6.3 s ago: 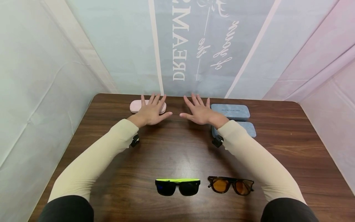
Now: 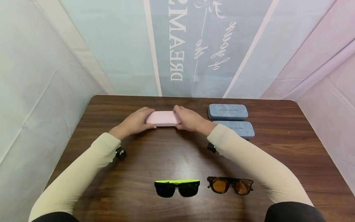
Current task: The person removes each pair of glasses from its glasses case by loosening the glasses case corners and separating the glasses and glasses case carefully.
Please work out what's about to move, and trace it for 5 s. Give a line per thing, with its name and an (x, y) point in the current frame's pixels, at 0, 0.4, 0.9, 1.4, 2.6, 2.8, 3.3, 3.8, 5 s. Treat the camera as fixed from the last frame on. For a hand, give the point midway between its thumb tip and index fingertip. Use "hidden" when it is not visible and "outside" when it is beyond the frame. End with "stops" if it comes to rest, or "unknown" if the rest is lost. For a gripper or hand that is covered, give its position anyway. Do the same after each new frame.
pink glasses case: (163, 118) (169, 121) (175, 124) (179, 128) stops
left hand: (157, 119) (162, 121) (169, 125) (173, 129) stops
right hand: (177, 120) (183, 123) (189, 126) (193, 131) (189, 131) stops

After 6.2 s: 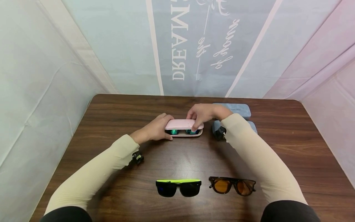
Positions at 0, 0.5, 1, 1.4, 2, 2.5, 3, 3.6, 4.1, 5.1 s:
right hand: (193, 128) (192, 126) (192, 125) (192, 124) (193, 123) (193, 121) stops

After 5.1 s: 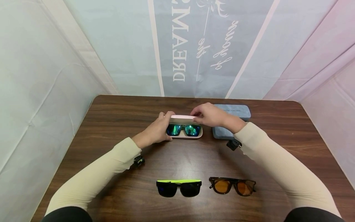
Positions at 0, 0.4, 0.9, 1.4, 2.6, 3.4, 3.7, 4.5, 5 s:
right hand: (194, 119) (194, 118) (191, 117) (190, 121) (189, 130) (186, 141) (185, 142) (182, 135) (182, 131)

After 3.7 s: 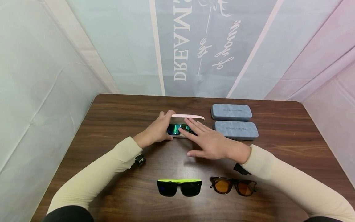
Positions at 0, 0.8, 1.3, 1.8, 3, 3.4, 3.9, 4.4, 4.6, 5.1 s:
right hand: (186, 142) (183, 135) (183, 131) stops

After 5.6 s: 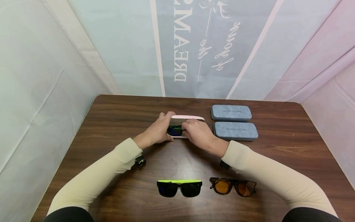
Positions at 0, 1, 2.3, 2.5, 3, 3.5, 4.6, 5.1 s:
dark sunglasses with green-blue mirrored lenses: (185, 131) (187, 130) (192, 133) (192, 134) (191, 139) (189, 149) (179, 163) (178, 165)
right hand: (186, 132) (188, 132) (193, 132) (193, 134) (193, 139) (190, 149) (181, 163) (180, 165)

